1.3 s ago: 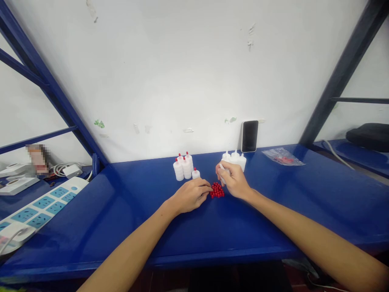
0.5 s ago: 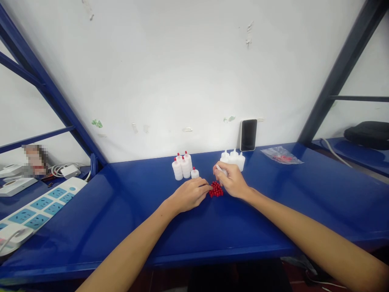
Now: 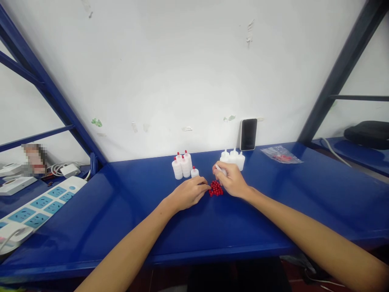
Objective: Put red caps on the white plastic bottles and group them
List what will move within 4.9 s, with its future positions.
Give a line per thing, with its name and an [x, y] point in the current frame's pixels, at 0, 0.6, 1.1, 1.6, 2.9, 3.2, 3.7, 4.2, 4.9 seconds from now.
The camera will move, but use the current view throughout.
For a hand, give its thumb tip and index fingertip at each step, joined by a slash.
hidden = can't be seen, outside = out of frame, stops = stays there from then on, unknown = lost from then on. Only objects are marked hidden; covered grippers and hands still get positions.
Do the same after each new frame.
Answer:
white plastic bottle: [222, 172] [222, 172] [221, 173] [221, 173] [217, 176] [223, 170] [204, 159] [195, 167] [196, 168]
small red cap: hidden [208, 189] [207, 189] hidden hidden hidden [204, 151] [195, 160] hidden
left hand: [206, 191]/[212, 191] [205, 190]/[209, 189] [206, 192]/[212, 187] [208, 190]/[213, 191] [207, 179]/[209, 173] [207, 188]/[210, 190] [206, 189]/[210, 192] [206, 192]/[210, 195] [205, 191]/[208, 194]
right hand: [214, 170]/[216, 177] [214, 170]/[216, 177] [215, 171]/[216, 178] [214, 172]/[216, 178] [208, 173]/[216, 182] [215, 165]/[223, 177] [200, 159]/[199, 158] [193, 171]/[194, 165] [194, 172]/[194, 165]

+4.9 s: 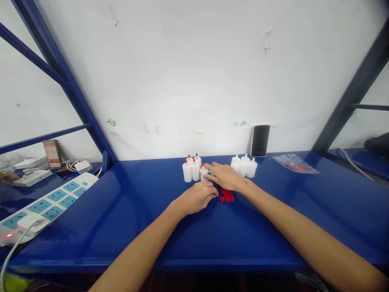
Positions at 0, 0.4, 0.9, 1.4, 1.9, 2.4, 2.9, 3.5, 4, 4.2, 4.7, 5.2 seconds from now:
white plastic bottle: [206, 171] [210, 171] [216, 172] [222, 172] [219, 176] [216, 179] [216, 177] [218, 168] [204, 169] [204, 170] stops
small red cap: hidden hidden hidden hidden hidden [212, 172] [215, 167] [219, 163] [205, 163] [204, 163] hidden hidden
left hand: [216, 195]/[218, 198] [214, 194]/[218, 198] [209, 188]/[212, 191] [205, 171]/[205, 166] [211, 176]/[212, 171] [210, 176]/[212, 174] [213, 178]/[212, 166] [213, 193]/[216, 196] [212, 196]/[209, 193] [211, 195]/[206, 195] [210, 181]/[211, 179] [212, 184]/[213, 183]
right hand: [204, 174]/[204, 168] [205, 173]/[204, 170] [209, 175]/[204, 168] [208, 176]/[218, 177] [212, 174]/[210, 185] [214, 167]/[211, 182] [212, 168]/[214, 182] [218, 167]/[214, 167] [201, 169]/[202, 165] [202, 169]/[201, 165] [211, 160]/[204, 163] [211, 176]/[202, 172]

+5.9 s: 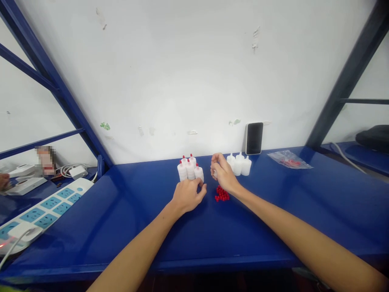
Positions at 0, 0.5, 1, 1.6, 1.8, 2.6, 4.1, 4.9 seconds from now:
white plastic bottle: [215, 172] [206, 157] [199, 165] hidden hidden hidden hidden hidden
white plastic bottle: hidden hidden hidden [229, 168] [229, 168] [220, 174] hidden [204, 182]
small red cap: hidden [202, 152] [199, 161] hidden hidden hidden hidden hidden
left hand: [205, 185]/[201, 190] [204, 187]/[200, 186] [203, 187]/[202, 186] [204, 187]/[203, 184] [208, 190]/[208, 190] [223, 201]/[216, 198] [217, 192]/[212, 197] [200, 182]/[193, 190]
right hand: [213, 166]/[212, 162] [204, 154]/[198, 151] [199, 165]/[194, 162] [224, 150]/[228, 146] [232, 157]/[234, 152] [215, 172]/[214, 167] [216, 189]/[224, 196] [215, 179]/[218, 181]

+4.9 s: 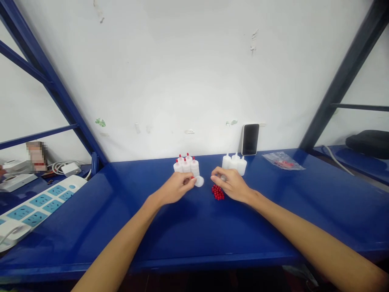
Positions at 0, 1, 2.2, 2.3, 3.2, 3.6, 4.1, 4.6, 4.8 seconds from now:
white plastic bottle: [199, 181] hidden [179, 183] stops
white plastic bottle: [222, 178] [221, 176] [216, 195] [217, 195] [224, 175] [218, 179] [217, 188] [211, 185] hidden
small red cap: [193, 177] hidden [179, 179] stops
small red cap: hidden hidden hidden hidden hidden [192, 177] [198, 180] [204, 183] hidden
left hand: [195, 181]/[188, 189] [198, 185]/[189, 193] [212, 198]/[204, 198] [214, 200]/[204, 199] [183, 179]/[170, 187] [198, 180]/[193, 179] [211, 191]/[212, 189] [201, 184]/[203, 183] [181, 172]/[177, 178]
right hand: [210, 178]/[213, 180] [214, 178]/[213, 177] [206, 194]/[218, 199] [205, 198]/[219, 200] [222, 167]/[218, 170] [209, 180]/[209, 182] [206, 191]/[219, 195] [212, 181]/[210, 187] [218, 172]/[216, 179]

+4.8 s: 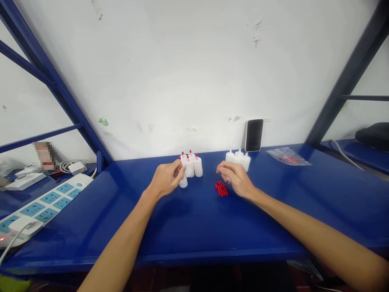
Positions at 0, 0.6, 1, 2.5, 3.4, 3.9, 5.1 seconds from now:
white plastic bottle: hidden hidden hidden [220, 177] [210, 170] [226, 170] [213, 176]
small red cap: hidden hidden hidden [216, 185] [204, 169] hidden [206, 175]
left hand: [184, 169]/[180, 175] [196, 179]/[192, 182] [218, 199]/[224, 194] [215, 185]/[216, 184] [202, 171]/[204, 172] [178, 169]/[182, 169] [206, 175]/[206, 173]
right hand: [221, 169]/[219, 176] [224, 167]/[223, 173] [224, 160]/[224, 174] [218, 178]/[216, 180] [214, 172]/[209, 170] [218, 169]/[217, 172] [212, 177]/[205, 166]

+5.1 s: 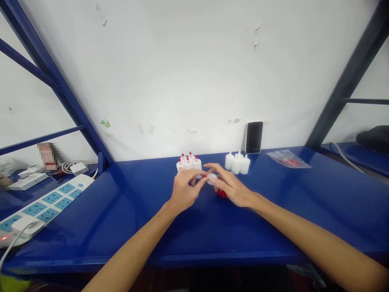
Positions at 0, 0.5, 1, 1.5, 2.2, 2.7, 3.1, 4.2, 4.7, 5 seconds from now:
white plastic bottle: hidden [235, 165] [235, 165] [227, 169] [222, 172] [226, 168] [227, 170] [228, 174] stops
left hand: [206, 177]/[206, 175] [179, 161]/[178, 161] [182, 168]/[182, 166] [183, 170]/[183, 166] [203, 188]/[196, 198] [210, 193]/[219, 195] [205, 188]/[214, 193] [217, 194]/[224, 186] stops
right hand: [212, 179]/[204, 168] [236, 157]/[238, 152] [238, 156]/[239, 155] [228, 163]/[228, 165] [218, 173]/[214, 171] [221, 169]/[218, 167] [223, 169]/[218, 168] [222, 169]/[221, 172] stops

